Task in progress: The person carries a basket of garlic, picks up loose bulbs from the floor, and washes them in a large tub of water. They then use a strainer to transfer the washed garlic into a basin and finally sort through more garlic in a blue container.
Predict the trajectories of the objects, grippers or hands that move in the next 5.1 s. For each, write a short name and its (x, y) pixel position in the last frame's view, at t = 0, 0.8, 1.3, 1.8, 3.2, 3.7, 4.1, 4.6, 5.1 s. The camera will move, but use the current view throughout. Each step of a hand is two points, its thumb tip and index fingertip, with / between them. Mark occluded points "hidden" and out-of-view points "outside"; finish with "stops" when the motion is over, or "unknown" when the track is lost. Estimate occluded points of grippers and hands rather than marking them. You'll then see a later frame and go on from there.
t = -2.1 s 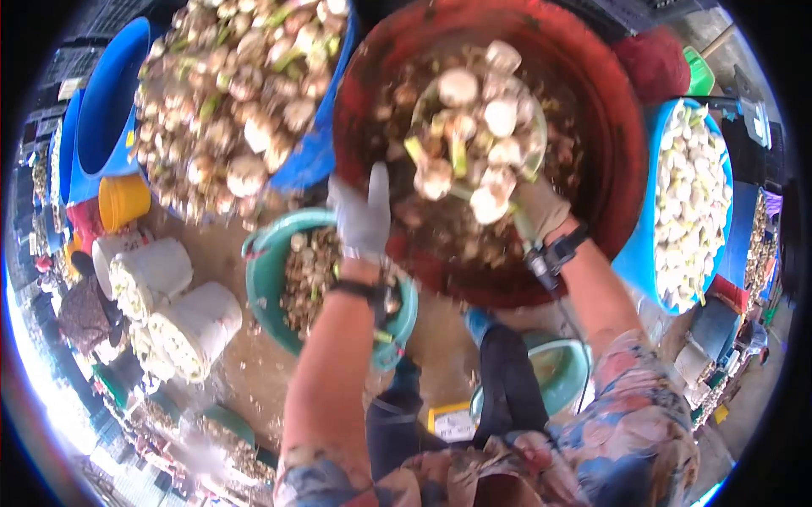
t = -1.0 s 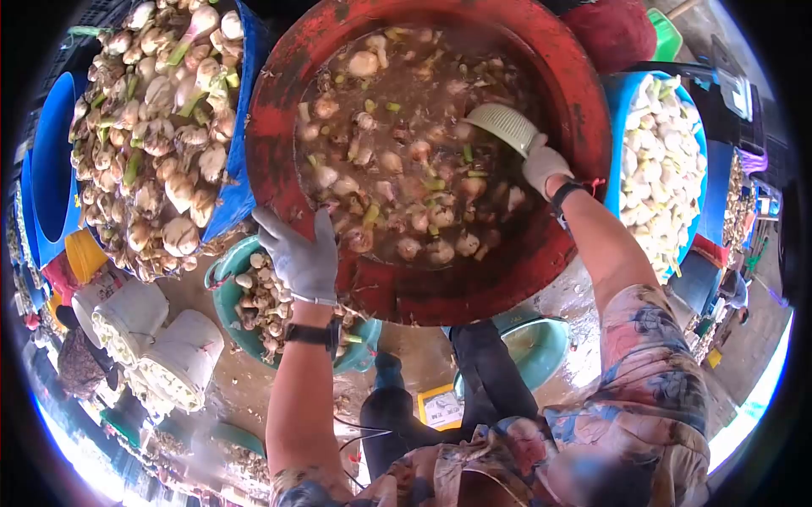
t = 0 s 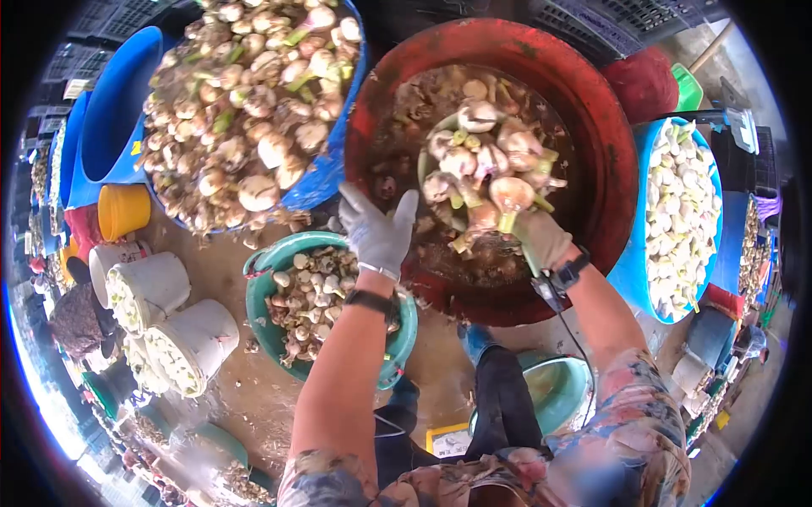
pale green plastic strainer: (482, 171) (496, 127) (514, 118) (428, 152) (549, 170) (508, 169) (457, 170) (330, 310) (571, 149)
left hand: (408, 199)/(337, 188) (331, 267)/(306, 245) (398, 196)/(343, 171) (399, 195)/(341, 175) (385, 203)/(343, 200) (385, 207)/(343, 206) (388, 203)/(346, 202) (255, 346)/(271, 308) (358, 219)/(314, 207)
right hand: (505, 234)/(492, 218) (522, 201)/(529, 178) (502, 163)/(506, 158) (447, 159)/(439, 161) (575, 191)/(580, 184) (456, 221)/(455, 219) (471, 201)/(465, 203) (393, 329)/(419, 283) (552, 187)/(563, 187)

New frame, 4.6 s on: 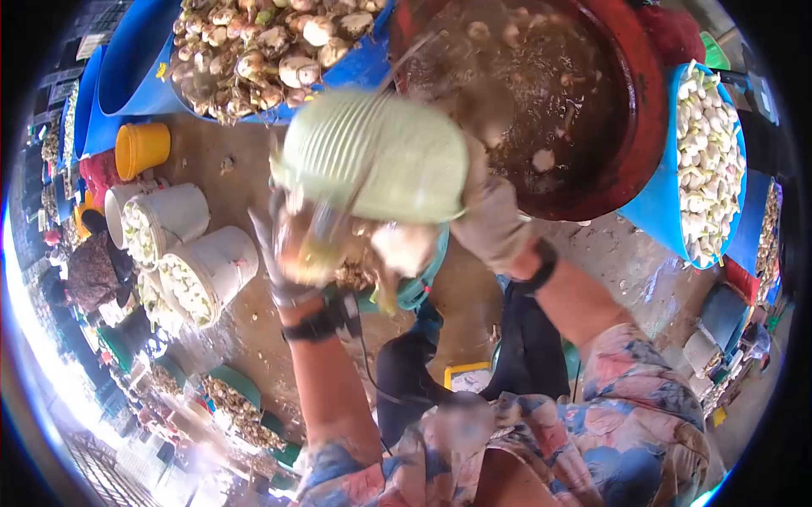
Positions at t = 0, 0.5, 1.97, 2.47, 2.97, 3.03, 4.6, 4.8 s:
pale green plastic strainer: (374, 158) (604, 67) (504, 90) (430, 63) (553, 127) hidden (377, 125) (554, 43)
left hand: (283, 205)/(304, 173) (402, 94)/(356, 86) (371, 97)/(368, 66) (317, 214)/(312, 196) (417, 90)/(390, 92) (416, 92)/(388, 95) (326, 241)/(324, 232) (396, 100)/(361, 91)
right hand: (441, 187)/(474, 126) (588, 98)/(598, 102) (503, 141)/(500, 139) (483, 131)/(500, 91) (569, 157)/(559, 150) (544, 154)/(533, 147) (436, 170)/(451, 130) (563, 86)/(572, 91)

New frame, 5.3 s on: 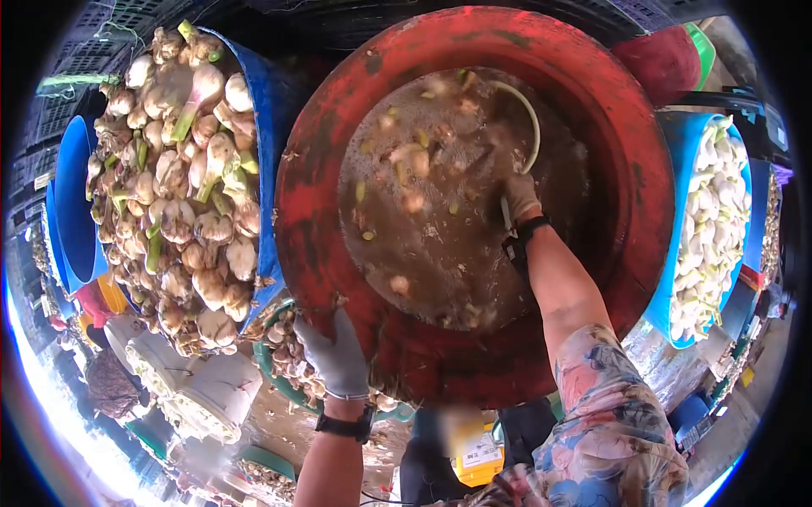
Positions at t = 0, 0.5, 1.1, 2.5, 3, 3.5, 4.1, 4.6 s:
pale green plastic strainer: (507, 127) (410, 176) (425, 281) (548, 186) (438, 205) (457, 297) (361, 426) (327, 417)
left hand: (337, 311)/(306, 302) (338, 315)/(305, 308) (342, 314)/(309, 312) (366, 329)/(302, 331) (367, 330)/(304, 331) (367, 332)/(302, 332) (348, 478)/(291, 455) (292, 421)/(283, 403)
right hand: (500, 169)/(505, 165) (437, 215)/(433, 212) (464, 316)/(458, 318) (577, 225)/(581, 210) (478, 228)/(477, 214) (497, 313)/(492, 309) (423, 467)/(428, 454) (395, 449)/(398, 425)

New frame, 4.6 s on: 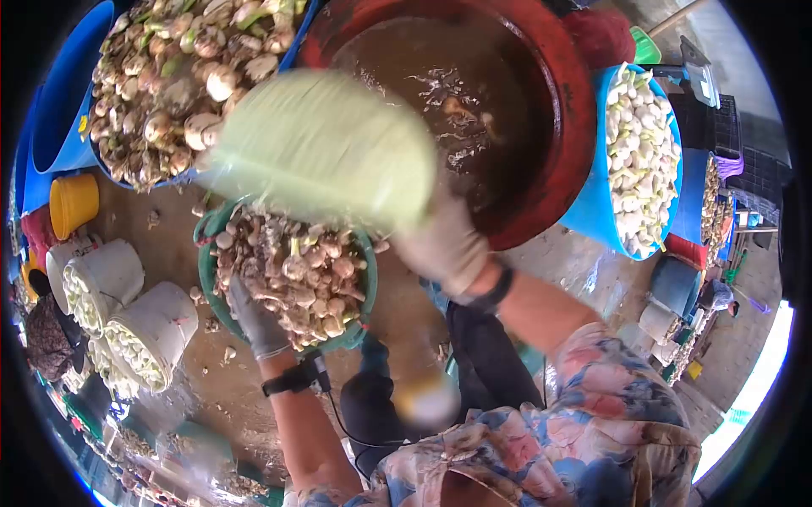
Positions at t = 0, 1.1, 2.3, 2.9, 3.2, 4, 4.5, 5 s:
pale green plastic strainer: (324, 150) (426, 95) (435, 179) (276, 249) (447, 77) (512, 116) (490, 200) (658, 163)
left hand: (240, 281)/(232, 267) (344, 156)/(290, 161) (352, 172)/(312, 179) (379, 262)/(346, 245) (346, 176)/(300, 171) (353, 164)/(297, 163) (361, 154)/(308, 154) (352, 164)/(297, 164)
right hand: (383, 215)/(395, 159) (469, 131)/(462, 132) (482, 185)/(487, 197) (359, 285)/(362, 219) (478, 134)/(492, 112) (542, 174)/(542, 150) (561, 257)/(555, 225) (643, 173)/(661, 164)

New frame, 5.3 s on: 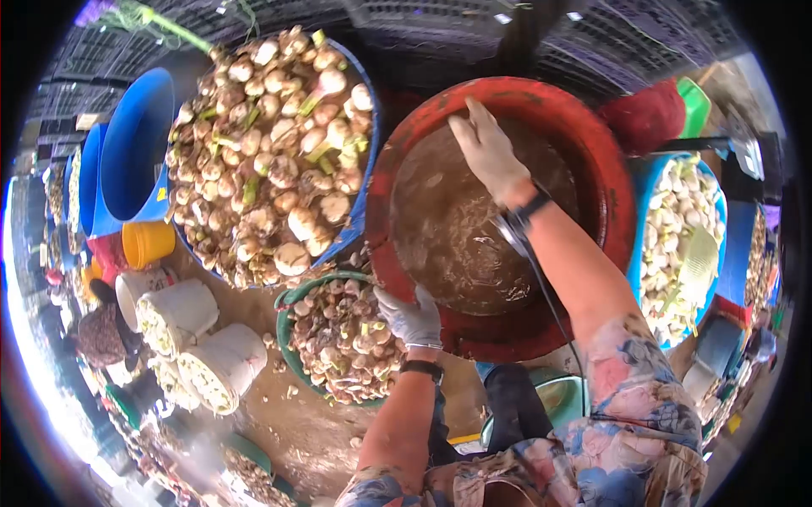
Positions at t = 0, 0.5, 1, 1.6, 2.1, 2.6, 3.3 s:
garlic bulb with short stem: hidden hidden (562, 315) (562, 315) (568, 311) (545, 329) hidden
left hand: (414, 289)/(369, 289) (416, 295)/(371, 286) (463, 391)/(466, 367) (420, 280)/(375, 279) (409, 299)/(391, 271) (414, 302)/(403, 279) (407, 325)/(395, 301)
right hand: (456, 120)/(468, 100) (357, 236)/(353, 216) (452, 361)/(455, 356) (594, 361)/(595, 356) (562, 316)/(567, 312) (543, 330)/(540, 330) (504, 360)/(515, 349)

